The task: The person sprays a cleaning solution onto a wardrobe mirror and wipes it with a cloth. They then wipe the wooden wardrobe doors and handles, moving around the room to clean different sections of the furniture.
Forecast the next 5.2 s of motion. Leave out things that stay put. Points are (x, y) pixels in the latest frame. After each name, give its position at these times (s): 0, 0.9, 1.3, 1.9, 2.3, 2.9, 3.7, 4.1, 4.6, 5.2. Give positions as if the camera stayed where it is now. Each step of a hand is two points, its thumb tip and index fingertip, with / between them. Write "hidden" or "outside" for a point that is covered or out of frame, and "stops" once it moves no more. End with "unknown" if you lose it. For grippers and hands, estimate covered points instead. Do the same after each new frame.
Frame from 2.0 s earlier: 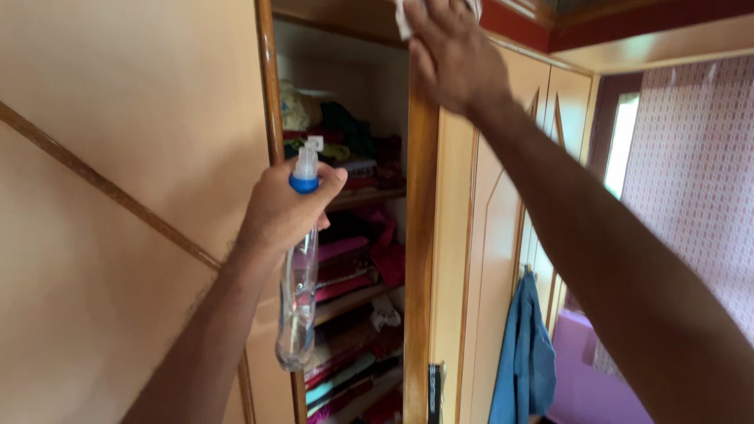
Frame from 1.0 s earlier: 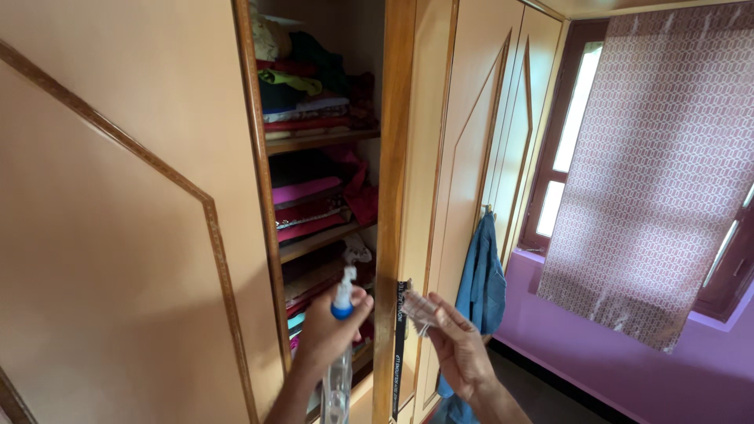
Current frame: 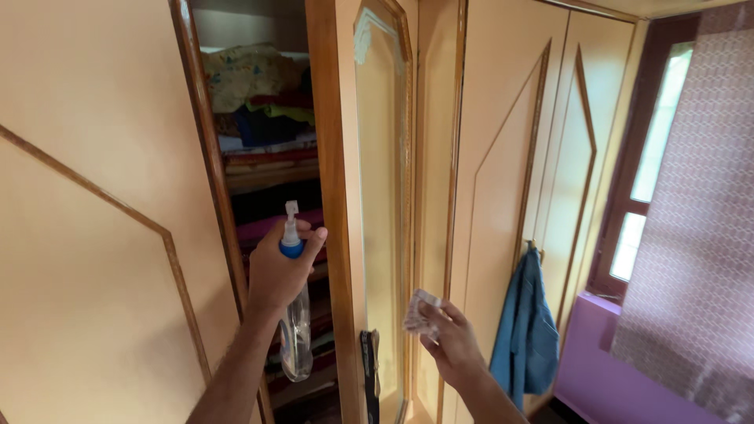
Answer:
clear spray bottle with blue collar: (295, 304) (318, 247) (316, 243) (318, 243) (317, 243) (321, 246) (321, 248) (327, 247) (323, 250) (322, 252)
small white cleaning cloth: (422, 313) (398, 178) (420, 184) (419, 175) (382, 111) (386, 171) (377, 218) (401, 179) (389, 218) (396, 237)
mirrored wardrobe door: (377, 247) (355, 182) (353, 175) (363, 168) (370, 170) (386, 182) stops
left hand: (325, 231)/(310, 232) (350, 196)/(347, 194) (351, 193)/(345, 193) (351, 193)/(345, 192) (349, 193)/(342, 200) (346, 190)/(341, 199) (345, 191)/(341, 199) (353, 191)/(349, 199) (349, 194)/(345, 204) (346, 193)/(343, 202)
right hand: (425, 311)/(424, 308) (404, 183)/(402, 172) (428, 168)/(425, 174) (415, 167)/(414, 164) (391, 129)/(385, 115) (393, 180)/(386, 171) (384, 235)/(379, 213) (404, 182)/(398, 175) (393, 216)/(384, 206) (392, 243)/(392, 224)

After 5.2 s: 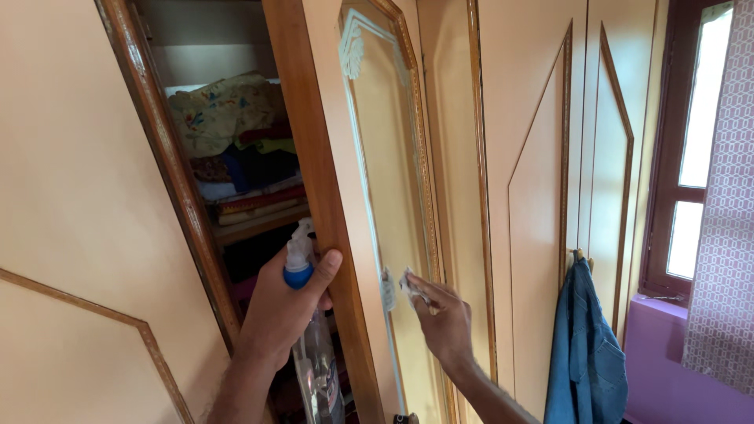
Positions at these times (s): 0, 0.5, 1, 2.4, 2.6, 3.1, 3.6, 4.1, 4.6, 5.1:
clear spray bottle with blue collar: (313, 344) (317, 343) (300, 342) (314, 331) (314, 328) (319, 330) (315, 344) (311, 346) (315, 332) (315, 332)
small white cleaning cloth: (411, 287) (374, 164) (408, 315) (384, 137) (419, 203) (417, 277) (407, 331) (362, 118) (423, 300) (402, 163)
left hand: (338, 252)/(336, 261) (339, 252)/(336, 264) (318, 251)/(317, 264) (340, 245)/(334, 255) (342, 248)/(337, 257) (343, 249)/(343, 257) (338, 253)/(338, 264) (337, 252)/(335, 263) (341, 251)/(340, 266) (345, 248)/(342, 256)
right hand: (407, 296)/(405, 270) (370, 166)/(367, 152) (409, 309)/(410, 295) (391, 136)/(391, 124) (425, 203)/(422, 196) (424, 272)/(422, 266) (411, 334)/(408, 319) (370, 120)/(371, 106) (426, 297)/(414, 297) (407, 168)/(403, 161)

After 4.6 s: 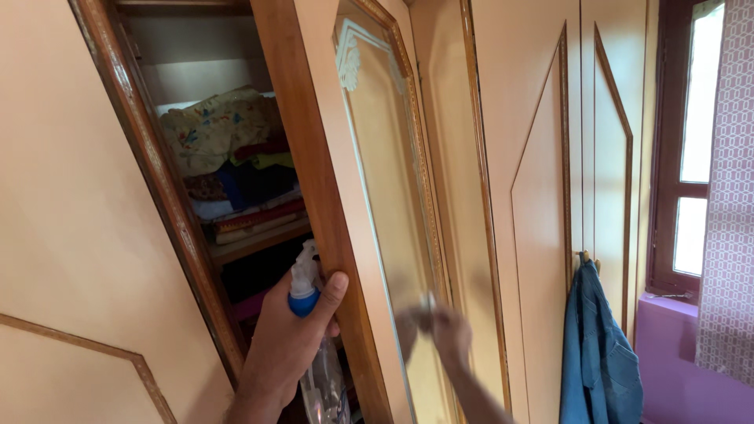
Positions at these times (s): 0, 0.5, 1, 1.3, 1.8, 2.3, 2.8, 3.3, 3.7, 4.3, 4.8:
clear spray bottle with blue collar: (320, 359) (321, 359) (309, 369) (303, 377) (301, 408) (301, 402) (299, 384) (302, 366) (314, 367) (321, 364) (311, 366)
small white cleaning cloth: (429, 311) (402, 170) (422, 234) (422, 342) (385, 286) (413, 344) (355, 98) (428, 310) (392, 187) (427, 290) (398, 282)
mirrored wardrobe door: (403, 277) (398, 272) (389, 265) (388, 265) (401, 285) (400, 291) (389, 282) (390, 274) (393, 277) (405, 277) (393, 272)
left hand: (346, 269)/(343, 284) (349, 267)/(345, 274) (337, 275)/(336, 276) (327, 273)/(329, 279) (328, 286)/(326, 293) (327, 289)/(326, 298) (329, 282)/(324, 297) (328, 272)/(326, 281) (340, 272)/(338, 277) (348, 272)/(342, 285) (336, 271)/(331, 290)
right hand: (432, 308)/(419, 308) (407, 175)/(402, 168) (427, 237)/(426, 235) (429, 337)/(424, 324) (389, 302)/(382, 280) (420, 335)/(418, 329) (364, 94)/(362, 78) (432, 298)/(430, 298) (397, 194)/(400, 174) (424, 281)/(428, 275) (404, 287)/(401, 267)

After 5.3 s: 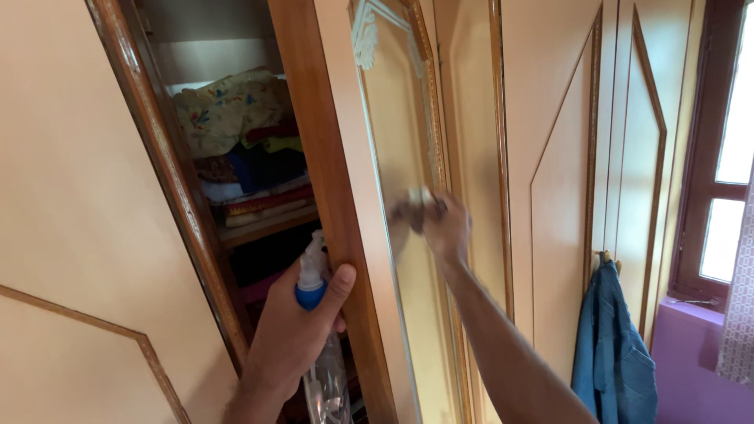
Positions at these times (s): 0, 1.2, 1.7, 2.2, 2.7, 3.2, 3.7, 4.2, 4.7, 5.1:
small white cleaning cloth: (423, 205) (410, 338) (383, 126) (431, 220) (418, 237) (421, 347) (417, 180) (404, 129) (438, 299) (393, 228)
mirrored wardrobe door: (410, 261) (402, 264) (397, 267) (393, 259) (398, 251) (413, 249) (407, 255) (400, 252) (410, 254) (421, 258)
left hand: (353, 260)/(347, 269) (338, 258)/(339, 269) (352, 259)/(354, 274) (345, 262)/(348, 279) (349, 253)/(347, 270) stops
right hand: (428, 206)/(427, 198) (413, 337)/(410, 320) (385, 127)/(381, 104) (434, 216)/(430, 215) (427, 238)/(426, 231) (425, 345)/(421, 331) (422, 179)/(423, 167) (415, 136)/(411, 118) (442, 298)/(442, 287) (399, 238)/(393, 222)

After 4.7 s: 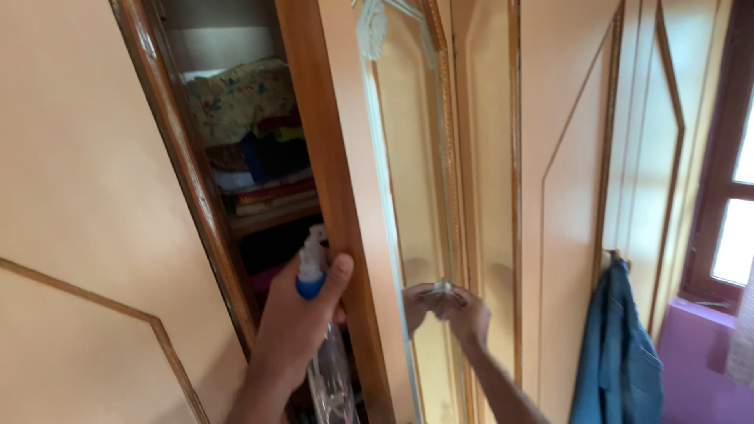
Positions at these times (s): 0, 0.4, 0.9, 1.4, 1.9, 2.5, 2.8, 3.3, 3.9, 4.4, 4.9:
clear spray bottle with blue collar: (326, 346) (328, 364) (308, 399) outside outside outside outside outside outside outside outside
small white cleaning cloth: (445, 298) (400, 227) (447, 416) (452, 409) outside outside (74, 275) (172, 390) (289, 319) (296, 323) outside
mirrored wardrobe door: (415, 259) (426, 265) (431, 289) (420, 306) (392, 329) (394, 373) (394, 373) (305, 407) (330, 341) (301, 345) (258, 395)
left hand: (346, 256)/(348, 270) (346, 257)/(345, 276) (315, 268)/(309, 289) (342, 353)/(329, 357) outside outside outside outside outside (19, 364)/(2, 376) outside
right hand: (449, 296)/(450, 286) (406, 238)/(400, 221) (447, 409)/(441, 394) (455, 401)/(453, 393) outside outside (106, 305)/(76, 280) (216, 402)/(168, 399) (305, 325)/(291, 296) (309, 314)/(298, 302) outside

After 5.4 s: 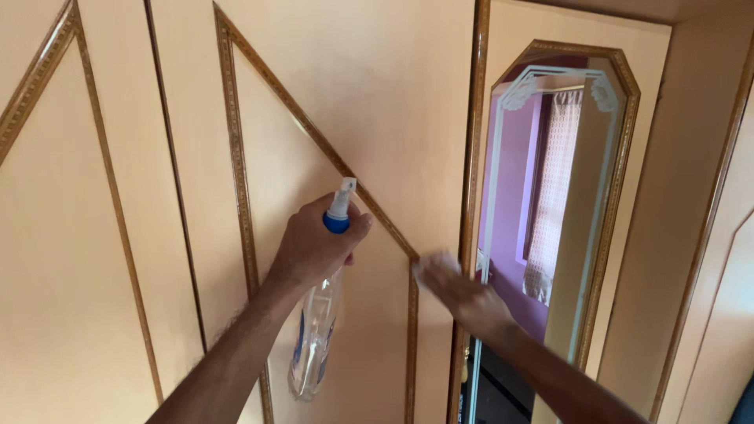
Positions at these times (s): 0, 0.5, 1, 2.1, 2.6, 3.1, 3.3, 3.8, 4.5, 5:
clear spray bottle with blue collar: (319, 297) (356, 207) (316, 223) (281, 144) (277, 152) (274, 151) (280, 157) (282, 161) (285, 179) (430, 174)
small white cleaning cloth: (436, 267) (440, 50) (452, 180) (368, 12) (477, 103) (346, 39) (437, 45) (379, 101) (365, 31) (551, 23)
left hand: (372, 215)/(360, 227) (408, 132)/(390, 145) (372, 137)/(361, 149) (347, 56)/(326, 72) (341, 61)/(321, 79) (339, 59)/(320, 76) (343, 67)/(325, 83) (345, 68)/(328, 86) (354, 81)/(334, 102) (491, 97)/(471, 108)
right hand: (456, 276)/(425, 258) (459, 67)/(447, 44) (475, 191)/(455, 168) (378, 34)/outside (486, 108)/(481, 101) (355, 63)/(342, 32) (441, 67)/(437, 39) (400, 113)/(387, 88) (382, 63)/(359, 23) (568, 55)/(554, 19)

